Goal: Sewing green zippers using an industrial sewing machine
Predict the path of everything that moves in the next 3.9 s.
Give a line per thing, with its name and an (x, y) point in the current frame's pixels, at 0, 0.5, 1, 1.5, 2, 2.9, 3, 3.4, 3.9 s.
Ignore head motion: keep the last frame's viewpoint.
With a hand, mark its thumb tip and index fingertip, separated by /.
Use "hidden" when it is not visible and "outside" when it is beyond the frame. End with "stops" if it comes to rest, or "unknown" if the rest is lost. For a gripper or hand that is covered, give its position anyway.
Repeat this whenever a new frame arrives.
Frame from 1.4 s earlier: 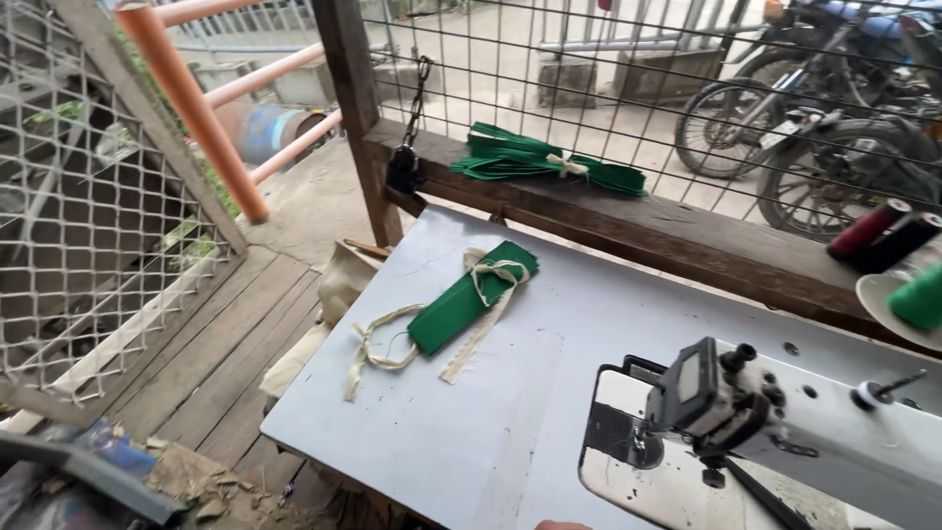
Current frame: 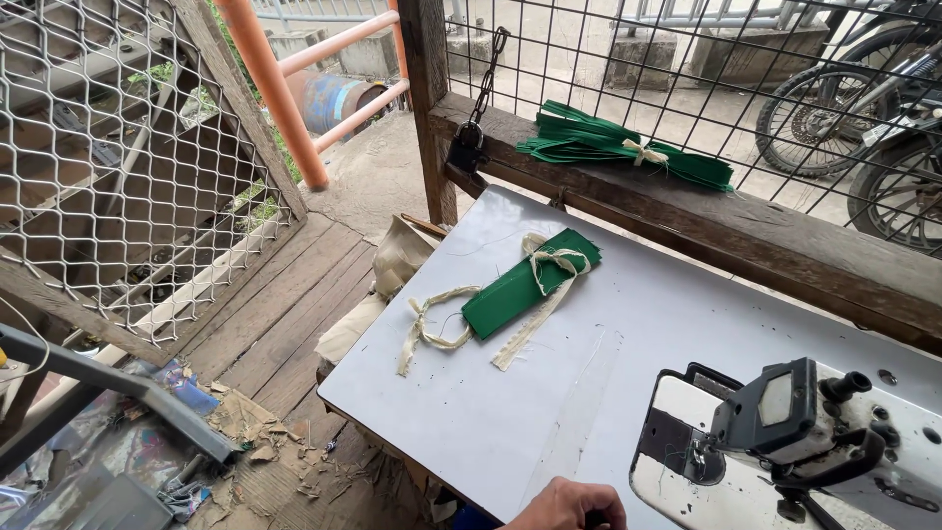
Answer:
left hand: (619, 529)/(619, 529) (644, 520)/(648, 515) (644, 524)/(653, 501) (630, 528)/(628, 520) outside outside outside outside outside

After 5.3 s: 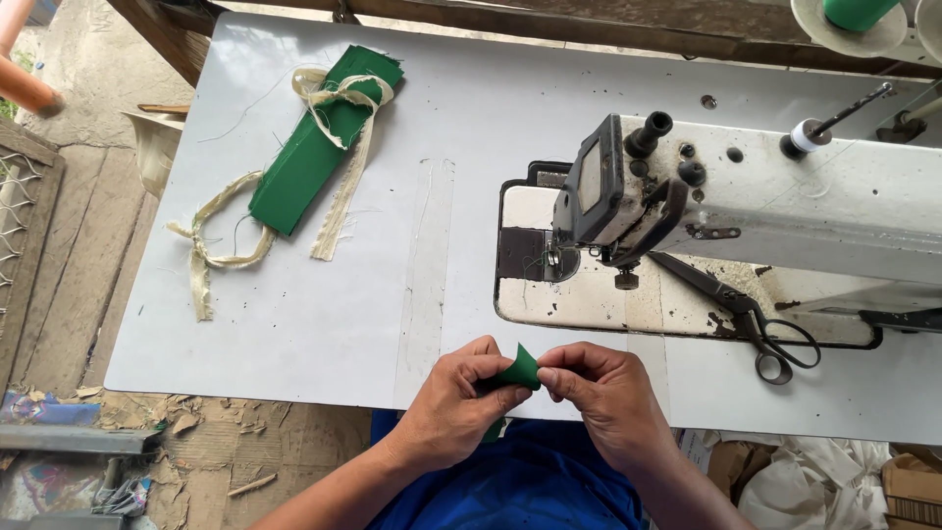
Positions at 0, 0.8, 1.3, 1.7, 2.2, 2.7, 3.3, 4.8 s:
wide green fabric strip: (508, 380) (463, 388) (446, 381) (443, 375) (423, 375) (426, 271) (450, 265) (464, 241)
left hand: (531, 387)/(542, 382) (523, 346)/(516, 331) (524, 337)/(516, 322) (525, 335)/(521, 314) (477, 329)/(487, 322) (508, 308)/(512, 291) (537, 279)/(534, 284) (537, 295)/(540, 286)
right hand: (540, 372)/(535, 364) (532, 330)/(524, 327) (537, 327)/(531, 322) (538, 328)/(543, 321) (520, 319)/(518, 302) (596, 323)/(596, 311) (548, 340)/(547, 305) (546, 330)/(552, 286)

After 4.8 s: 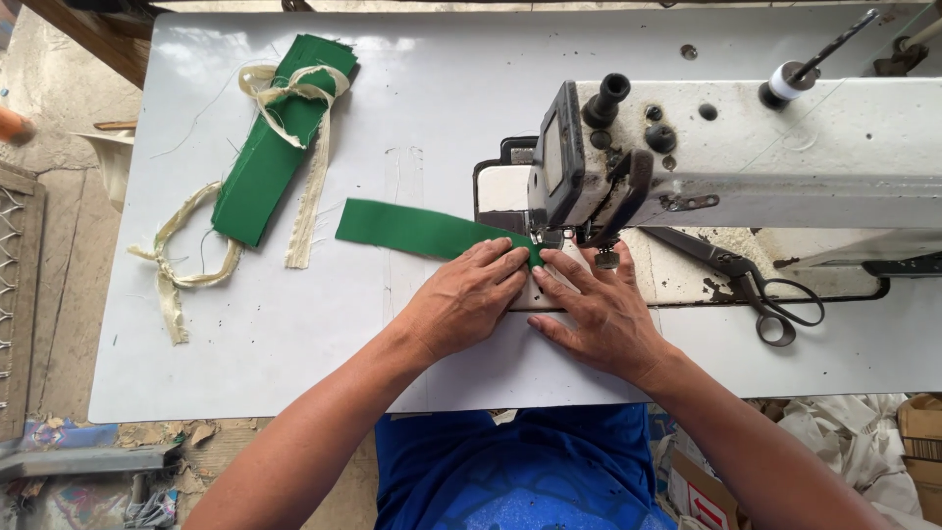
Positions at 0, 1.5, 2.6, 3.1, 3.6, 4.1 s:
narrow green zipper: hidden hidden hidden outside outside (492, 410)
left hand: (521, 285)/(524, 274) (525, 291)/(527, 260) outside outside outside (522, 354)/(507, 358)

